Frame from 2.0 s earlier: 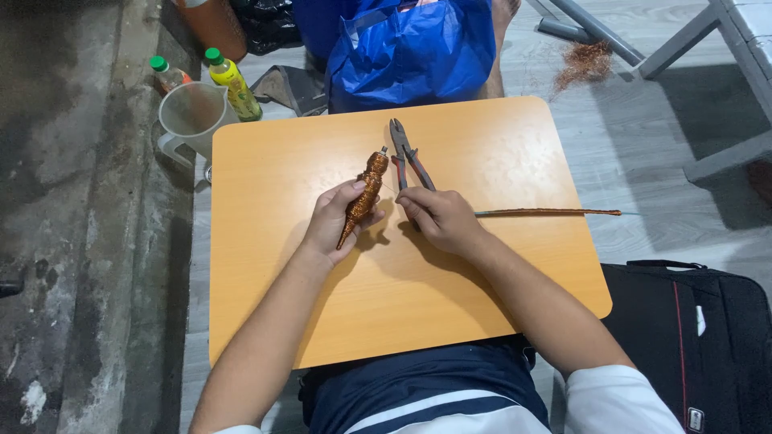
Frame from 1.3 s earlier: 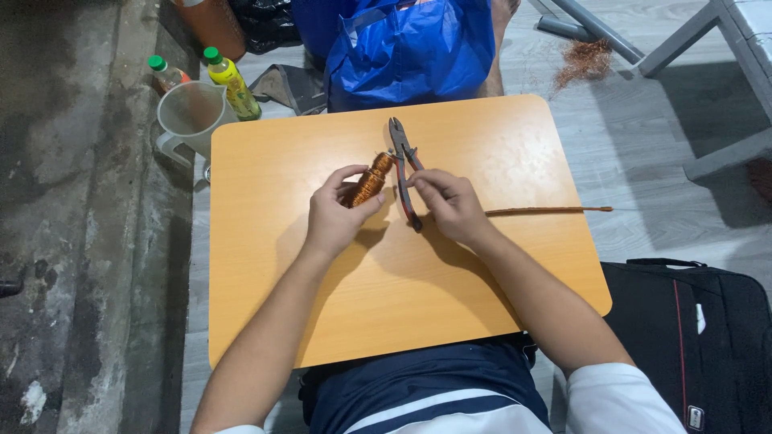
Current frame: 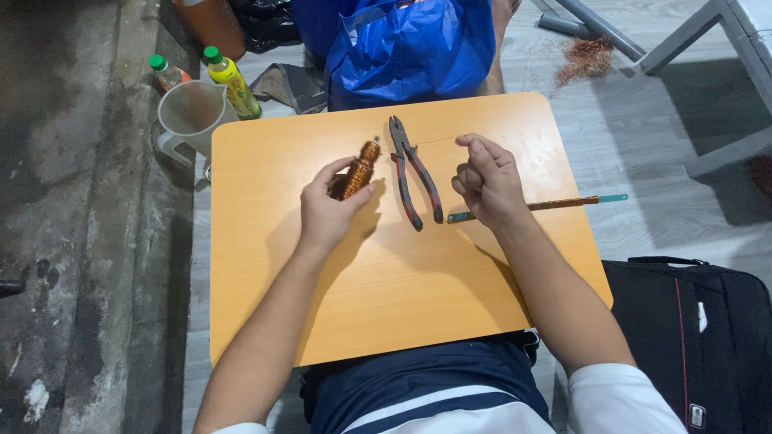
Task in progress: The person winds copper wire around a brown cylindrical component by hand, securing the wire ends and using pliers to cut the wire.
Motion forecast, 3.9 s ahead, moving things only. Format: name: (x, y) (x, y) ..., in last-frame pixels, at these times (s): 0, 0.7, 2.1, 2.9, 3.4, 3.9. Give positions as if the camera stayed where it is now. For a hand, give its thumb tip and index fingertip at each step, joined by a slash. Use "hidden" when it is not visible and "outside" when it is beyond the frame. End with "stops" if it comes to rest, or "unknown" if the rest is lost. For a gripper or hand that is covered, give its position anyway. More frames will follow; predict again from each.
copper-wound cylindrical component: (357, 177) (336, 172) (351, 172) (358, 179) stops
teal blade wrapped in copper wire: (538, 206) (541, 207) (541, 207) (541, 207) (527, 211) (520, 212)
left hand: (374, 189)/(353, 156) (324, 166)/(349, 159) (354, 175)/(352, 172) (363, 183)/(359, 179) (351, 170)/(357, 176) (362, 178)/(359, 172)
right hand: (474, 145)/(457, 142) (433, 171)/(421, 174) (415, 188)/(405, 194) (414, 196)/(401, 201) (415, 197)/(404, 204) (415, 200)/(404, 208)

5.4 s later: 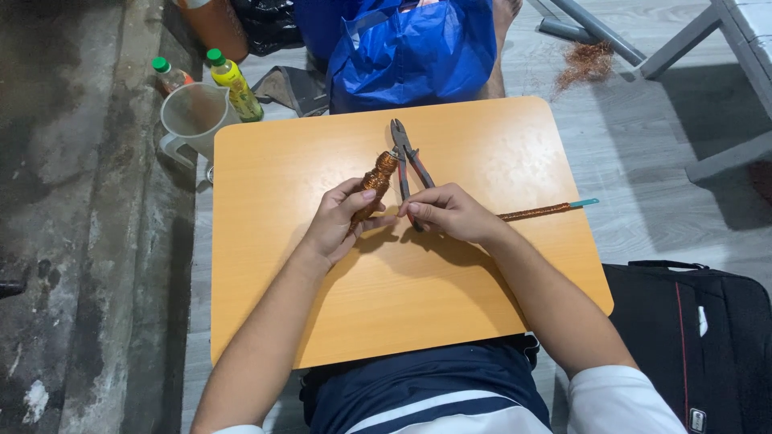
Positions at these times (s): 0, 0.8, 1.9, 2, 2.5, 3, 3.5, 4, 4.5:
copper-wound cylindrical component: (373, 188) (378, 193) (377, 193) (378, 193) (375, 190) (380, 187) (382, 191) (387, 192) (393, 201)
teal blade wrapped in copper wire: (514, 216) (504, 216) (490, 214) (490, 214) (488, 217) stops
left hand: (377, 190)/(378, 186) (377, 187)/(389, 194) (383, 193)/(375, 188) (374, 184)/(373, 188) (382, 199)/(375, 192) (377, 186)/(371, 179) (395, 202)/(377, 190) (396, 202)/(386, 192) (401, 219)/(382, 200)
right hand: (409, 205)/(398, 210) (404, 203)/(399, 212) (409, 199)/(406, 202) (410, 197)/(405, 200) (412, 203)/(402, 198) (414, 196)/(402, 193) (411, 197)/(405, 192) (409, 197)/(407, 193) (415, 200)/(419, 200)

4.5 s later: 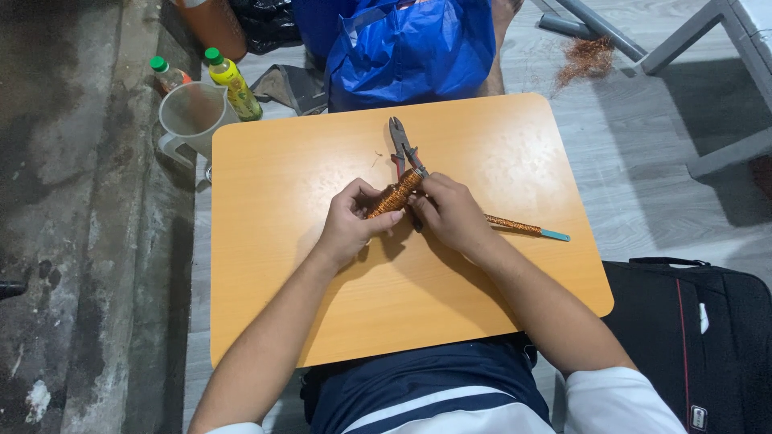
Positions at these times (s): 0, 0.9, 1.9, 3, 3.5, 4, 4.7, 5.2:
copper-wound cylindrical component: (392, 199) (399, 242) (396, 215) (370, 191) (352, 180) (347, 177) (333, 170) (319, 162)
teal blade wrapped in copper wire: (487, 219) (488, 216) (491, 233) (491, 252) (490, 256) (483, 229) (488, 245) (471, 226)
left hand: (400, 217)/(381, 198) (398, 261)/(398, 234) (400, 235)/(388, 215) (368, 206)/(360, 190) (349, 197)/(341, 180) (345, 191)/(337, 176) (331, 185)/(323, 169) (321, 178)/(308, 163)
right hand: (414, 198)/(419, 198) (416, 220)/(416, 223) (408, 266)/(429, 261) (407, 259)/(421, 253) (407, 264)/(421, 255) (407, 279)/(423, 274) (412, 300)/(429, 293) (413, 310)/(439, 308)

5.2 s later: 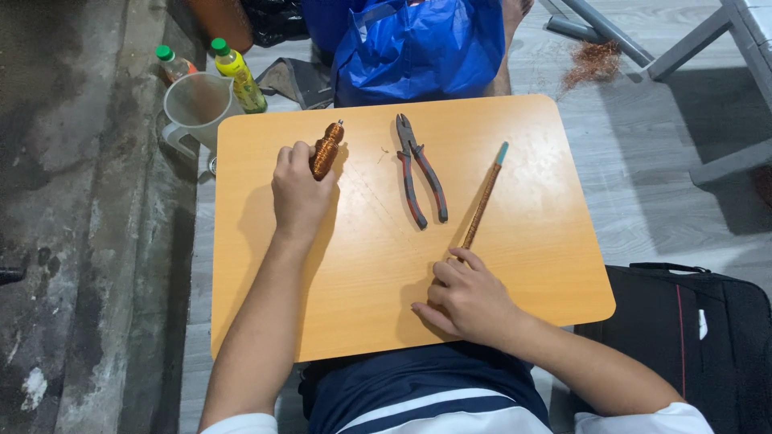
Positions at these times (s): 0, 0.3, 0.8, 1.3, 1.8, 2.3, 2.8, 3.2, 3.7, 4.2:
copper-wound cylindrical component: (323, 156) (320, 155) (315, 154) (311, 153) (306, 151) (302, 148) (299, 146) stops
teal blade wrapped in copper wire: (474, 223) (506, 251) (524, 261) (539, 271) (540, 271) (553, 269) (597, 270) (599, 266) (613, 266) (652, 277)
left hand: (325, 172)/(313, 156) (321, 172)/(309, 155) (316, 171)/(304, 154) (311, 170)/(300, 154) (304, 167)/(293, 152) (312, 150)/(295, 156) (305, 156)/(291, 153) (307, 154)/(292, 154) (300, 158)/(290, 155) (308, 146)/(291, 154)
right hand: (415, 305)/(441, 304) (430, 298)/(454, 300) (446, 294)/(464, 294) (461, 288)/(472, 284) (460, 307)/(481, 303) (466, 316)/(486, 302) (501, 309)/(520, 305) (514, 322)/(508, 294) (546, 342)/(553, 330) (571, 364)/(573, 347)

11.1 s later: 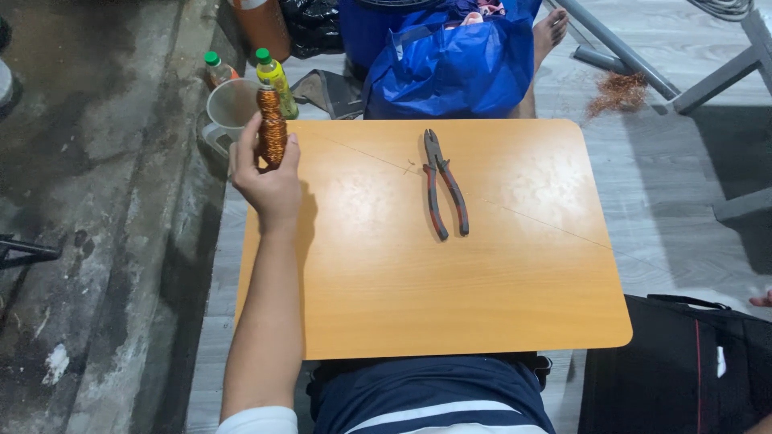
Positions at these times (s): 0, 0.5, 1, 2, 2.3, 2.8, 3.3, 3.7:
copper-wound cylindrical component: (273, 133) (278, 129) (102, 138) (383, 149) (392, 154) (406, 165) (417, 169) (423, 228)
teal blade wrapped in copper wire: hidden hidden (744, 307) (537, 200) stops
left hand: (289, 138)/(253, 116) (297, 133)/(263, 109) (129, 137)/(74, 140) (397, 160)/(384, 135) (403, 162)/(395, 138) (416, 174)/(414, 151) (425, 187)/(408, 177) (427, 245)/(423, 221)

